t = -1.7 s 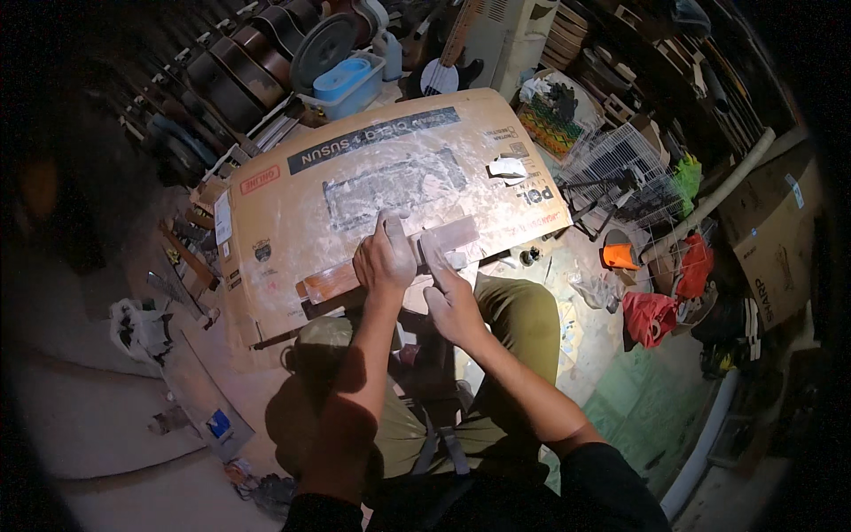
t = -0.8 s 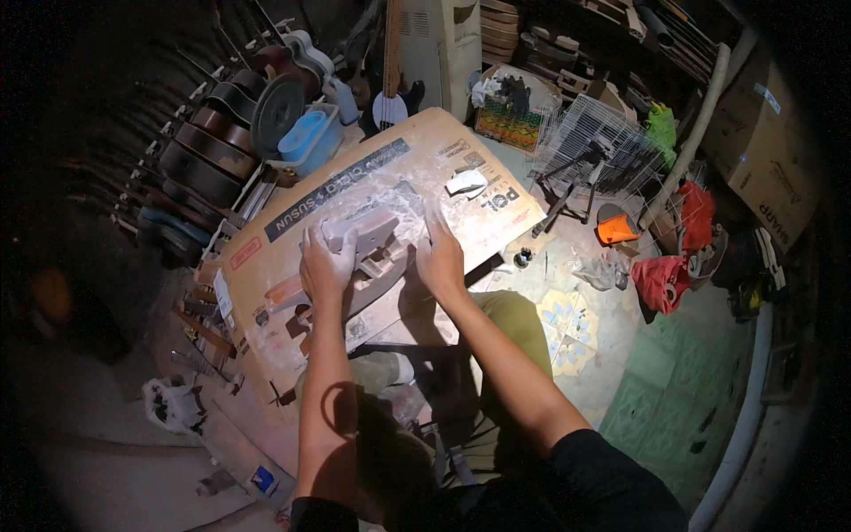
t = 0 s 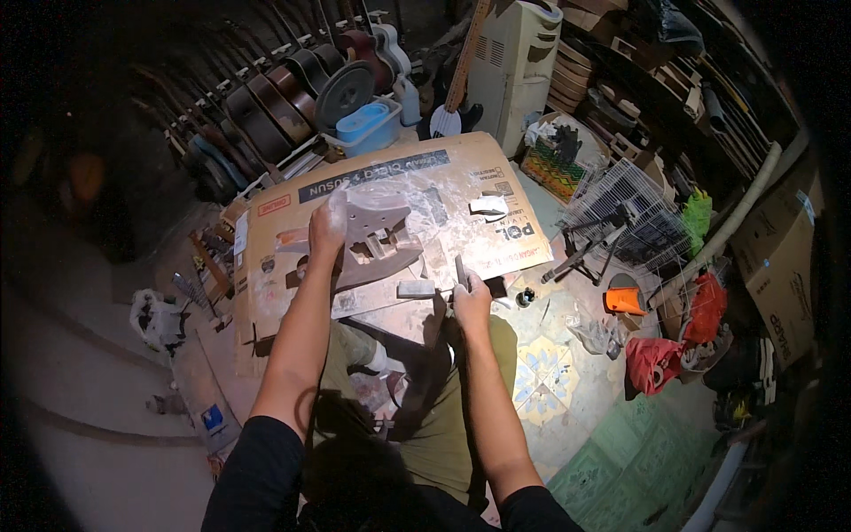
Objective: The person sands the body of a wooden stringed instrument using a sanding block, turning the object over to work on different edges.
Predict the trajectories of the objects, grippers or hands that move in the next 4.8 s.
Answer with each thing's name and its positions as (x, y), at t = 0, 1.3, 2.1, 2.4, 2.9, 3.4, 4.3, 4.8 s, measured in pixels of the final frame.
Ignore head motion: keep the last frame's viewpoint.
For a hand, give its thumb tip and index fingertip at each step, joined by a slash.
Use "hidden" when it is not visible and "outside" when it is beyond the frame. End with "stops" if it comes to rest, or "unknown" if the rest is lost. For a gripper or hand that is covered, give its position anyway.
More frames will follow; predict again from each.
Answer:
wooden guitar body: (362, 242) (371, 227) (345, 257) (353, 254) (348, 250) (322, 246) (324, 243) (331, 240)
narrow sanding block: (461, 270) (454, 266) (462, 275) (456, 272) (447, 273) (449, 273) (414, 297) (409, 286)
left hand: (344, 195)/(342, 184) (362, 187)/(359, 186) (305, 234)/(293, 237) (304, 228)/(292, 227) (291, 225)/(293, 224) (306, 207)/(308, 213) (335, 225)/(325, 215) (352, 223)/(339, 210)
right hand: (459, 287)/(459, 270) (446, 274)/(451, 265) (461, 294)/(458, 274) (456, 288)/(452, 269) (448, 291)/(445, 274) (449, 291)/(448, 265) (416, 308)/(417, 297) (411, 301)/(415, 283)

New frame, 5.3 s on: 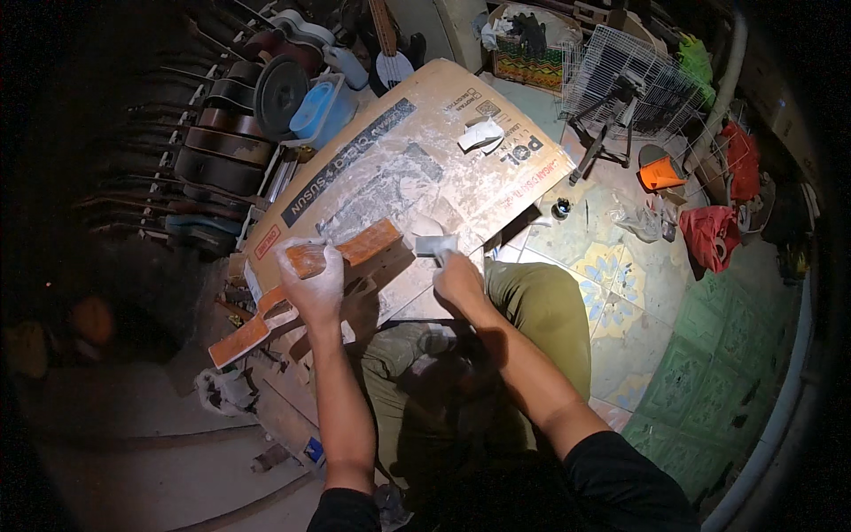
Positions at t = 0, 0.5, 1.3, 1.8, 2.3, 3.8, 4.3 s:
wooden guitar body: (322, 279) (317, 289) (329, 279) (330, 281) (323, 282) (318, 265) (321, 262)
narrow sanding block: (441, 259) (444, 251) (424, 236) (411, 255) (392, 252) (401, 239) (414, 231)
left hand: (327, 246)/(307, 242) (331, 244)/(308, 243) (373, 220)/(348, 213) (377, 223)/(352, 219) (369, 216)/(344, 210) (363, 183)/(351, 191) (361, 181)/(350, 190)
right hand: (441, 272)/(441, 262) (443, 267)/(445, 247) (418, 255)/(420, 236) (414, 269)/(426, 237) (412, 269)/(402, 239) (404, 259)/(407, 221) (407, 255)/(409, 217)

